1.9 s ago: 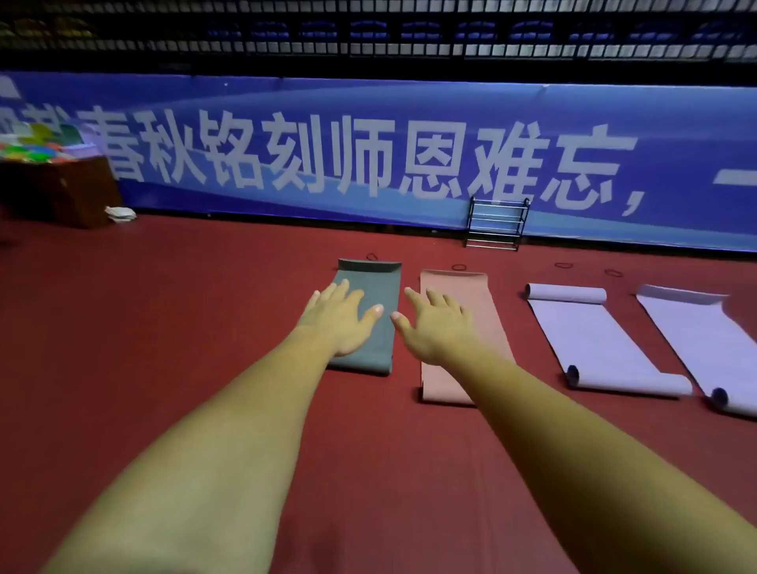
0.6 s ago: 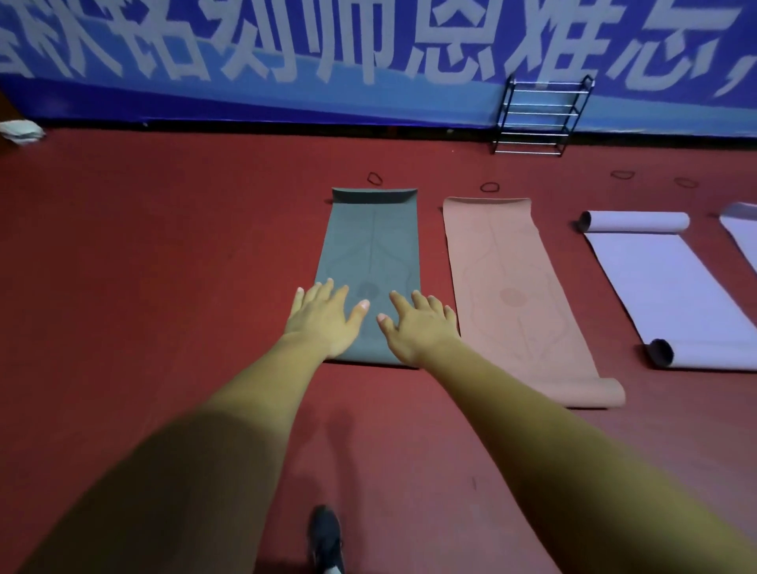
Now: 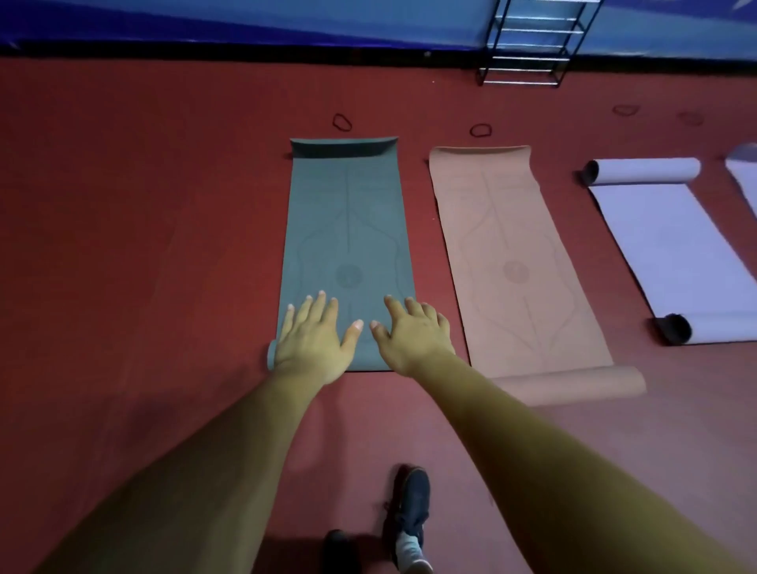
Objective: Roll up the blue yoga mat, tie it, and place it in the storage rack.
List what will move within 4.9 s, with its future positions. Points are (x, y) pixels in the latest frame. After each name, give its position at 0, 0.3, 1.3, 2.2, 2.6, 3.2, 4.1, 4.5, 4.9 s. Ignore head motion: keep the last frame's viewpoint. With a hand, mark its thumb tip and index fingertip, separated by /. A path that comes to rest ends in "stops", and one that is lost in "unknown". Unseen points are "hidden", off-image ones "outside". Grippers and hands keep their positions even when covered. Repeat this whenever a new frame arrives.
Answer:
blue yoga mat: (348, 251) (348, 251) (347, 306) (347, 363) (349, 376) (352, 374) (351, 366) stops
left hand: (357, 319)/(331, 294) (357, 310)/(338, 295) (351, 360)/(344, 349) (343, 433)/(339, 422) (346, 452)/(340, 444) (345, 464)/(339, 451) (348, 450)/(339, 446) (344, 458)/(342, 445) (343, 452)/(343, 440)
right hand: (375, 319)/(390, 294) (375, 314)/(385, 297) (356, 362)/(364, 351) (349, 433)/(359, 423) (351, 455)/(360, 441) (353, 464)/(360, 452) (352, 459)/(354, 450) (352, 453)/(354, 443) (355, 455)/(358, 445)

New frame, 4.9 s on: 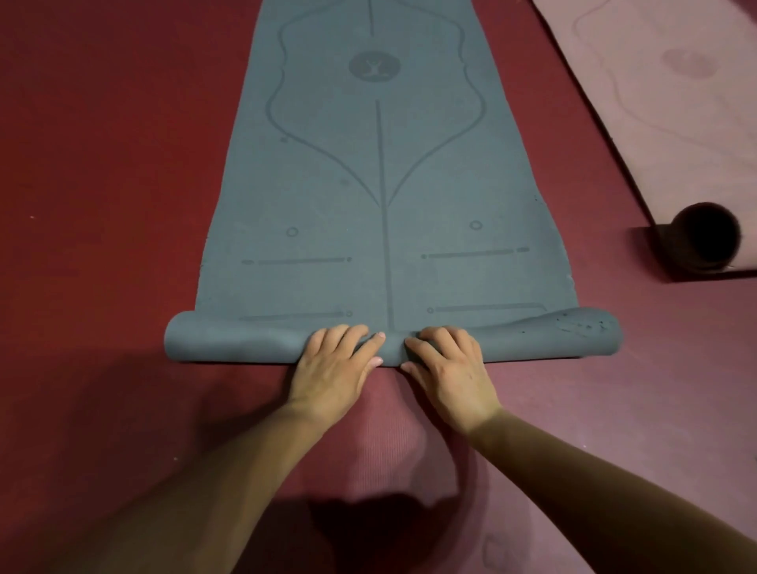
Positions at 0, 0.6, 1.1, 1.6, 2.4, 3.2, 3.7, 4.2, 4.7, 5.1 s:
blue yoga mat: (384, 196) (384, 192) (384, 191) (384, 187) (381, 179) (380, 175) (378, 169) (376, 161) (364, 148) (360, 133)
left hand: (376, 355)/(374, 332) (380, 343)/(374, 320) (378, 329)/(375, 312) (381, 321)/(374, 303) (375, 311)/(370, 291) (377, 287)/(371, 272) (378, 276)/(370, 261) (376, 261)/(366, 250) (373, 254)/(368, 240) (369, 248)/(366, 228)
right hand: (407, 361)/(412, 341) (402, 347)/(406, 325) (406, 334)/(419, 315) (406, 326)/(419, 306) (404, 301)/(414, 289) (396, 296)/(404, 273) (392, 284)/(403, 264) (392, 272)/(401, 253) (390, 262)/(399, 245) (391, 256)/(403, 234)

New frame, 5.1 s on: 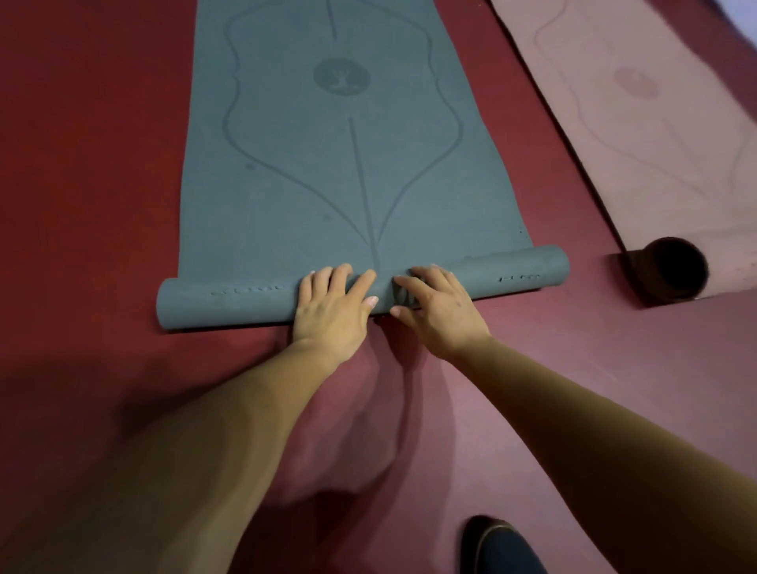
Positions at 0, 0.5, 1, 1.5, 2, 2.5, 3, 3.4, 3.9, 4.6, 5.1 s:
blue yoga mat: (351, 174) (362, 163) (365, 148) (347, 124) (330, 118) (341, 114) (346, 106) (348, 100) (348, 91) (355, 69) (346, 52)
left hand: (367, 298)/(362, 275) (369, 278)/(361, 259) (367, 263)/(360, 249) (363, 251)/(356, 238) (359, 246)/(352, 223) (359, 246)/(351, 225) (355, 217)/(347, 201) (353, 208)/(346, 189) (351, 198)/(345, 178) (352, 175)/(340, 158) (352, 154)/(341, 147)
right hand: (394, 308)/(402, 280) (389, 279)/(398, 257) (385, 265)/(395, 245) (379, 258)/(387, 234) (385, 255)/(382, 219) (376, 231)/(382, 214) (372, 220)/(383, 201) (369, 218)/(380, 195) (364, 206)/(376, 183) (369, 178)/(375, 157) (367, 166)/(375, 148)

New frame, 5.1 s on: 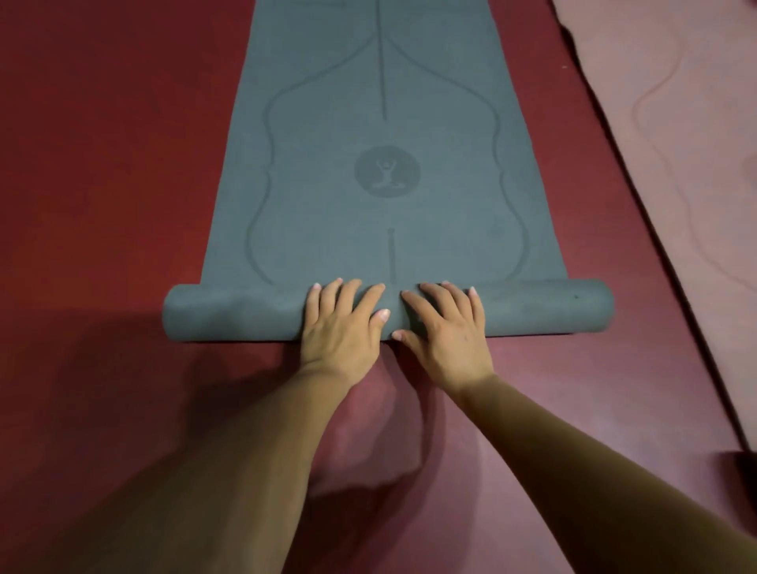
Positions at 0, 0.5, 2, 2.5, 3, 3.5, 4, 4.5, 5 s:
blue yoga mat: (386, 186) (369, 184) (382, 155) (381, 150) (381, 141) (378, 134) (379, 115) (381, 91) (374, 65)
left hand: (381, 310)/(370, 289) (374, 305)/(364, 280) (365, 261)/(361, 239) (367, 252)/(358, 228) (367, 243)/(361, 216) (368, 226)/(359, 196) (365, 207)/(356, 178) (363, 174)/(353, 153) (365, 161)/(358, 144)
right hand: (398, 327)/(411, 294) (395, 323)/(407, 288) (388, 243)/(403, 228) (386, 246)/(399, 224) (384, 232)/(394, 208) (383, 218)/(393, 191) (385, 207)/(392, 180) (387, 188)/(399, 169) (385, 175)/(400, 154)

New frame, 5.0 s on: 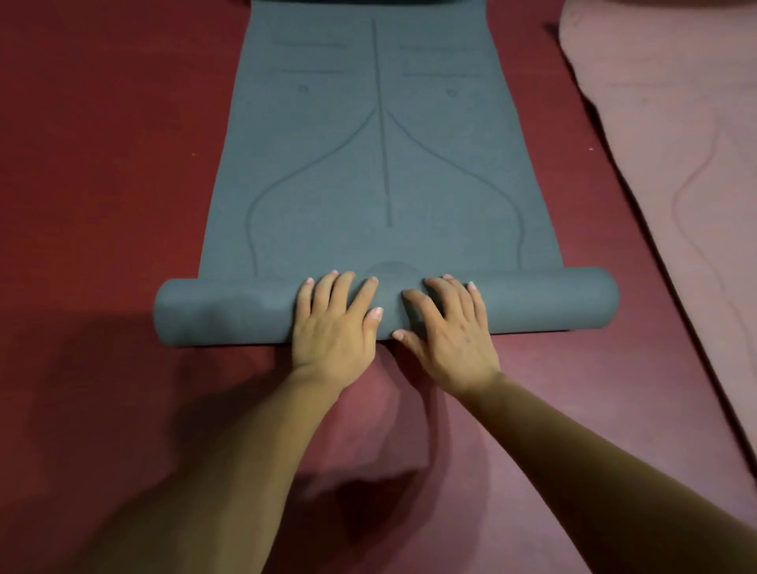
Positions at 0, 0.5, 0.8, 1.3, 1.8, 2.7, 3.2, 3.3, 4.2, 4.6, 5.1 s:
blue yoga mat: (382, 192) (380, 177) (377, 168) (379, 155) (384, 150) (381, 134) (380, 126) (381, 123) (379, 99) (379, 73) (378, 53)
left hand: (372, 307)/(363, 278) (374, 287)/(368, 261) (373, 267)/(367, 245) (377, 254)/(370, 230) (371, 256)/(373, 228) (369, 233)/(371, 207) (372, 219)/(371, 196) (371, 211)/(370, 190) (369, 195)/(362, 165) (363, 155)/(352, 134) (365, 137)/(353, 116)
right hand: (397, 328)/(415, 293) (396, 295)/(415, 265) (396, 278)/(415, 247) (395, 264)/(414, 241) (394, 258)/(415, 230) (393, 237)/(425, 207) (395, 223)/(424, 193) (395, 227)/(427, 195) (394, 189)/(417, 157) (390, 176)/(412, 147) (390, 153)/(407, 128)

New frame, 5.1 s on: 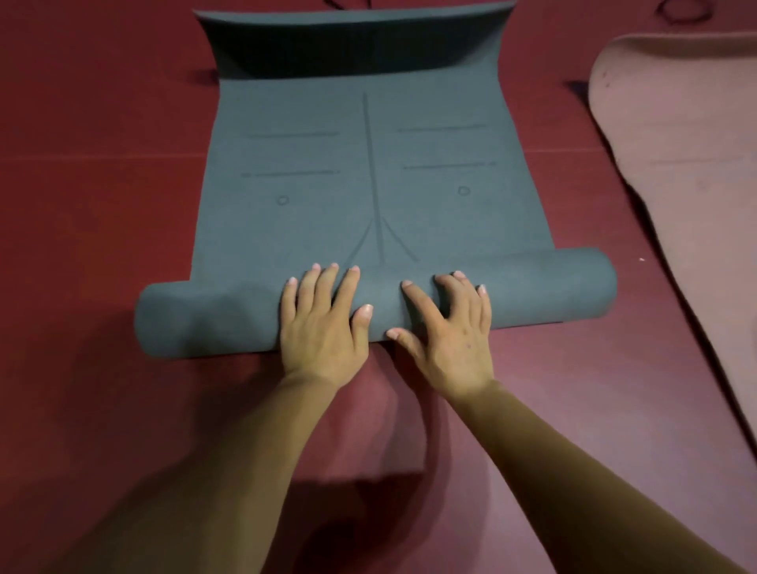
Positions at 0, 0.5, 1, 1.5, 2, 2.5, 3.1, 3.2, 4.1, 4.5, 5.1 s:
blue yoga mat: (371, 195) (360, 180) (356, 161) (362, 149) (357, 137) (359, 129) (367, 112) (371, 108) (364, 83) stops
left hand: (360, 304)/(344, 268) (364, 276)/(358, 247) (360, 246)/(355, 228) (362, 231)/(351, 211) (354, 213)/(338, 192) (350, 205)/(335, 180) (345, 180)/(331, 152) (344, 166)/(329, 143) (340, 116)/(330, 106) (342, 104)/(334, 97) (348, 103)/(342, 90)
right hand: (393, 323)/(413, 283) (382, 305)/(407, 262) (380, 262)/(401, 217) (382, 219)/(401, 203) (378, 210)/(400, 187) (369, 205)/(393, 175) (369, 179)/(395, 152) (364, 182)/(396, 151) (360, 133)/(389, 102) (363, 115)/(393, 99) (368, 108)/(393, 87)

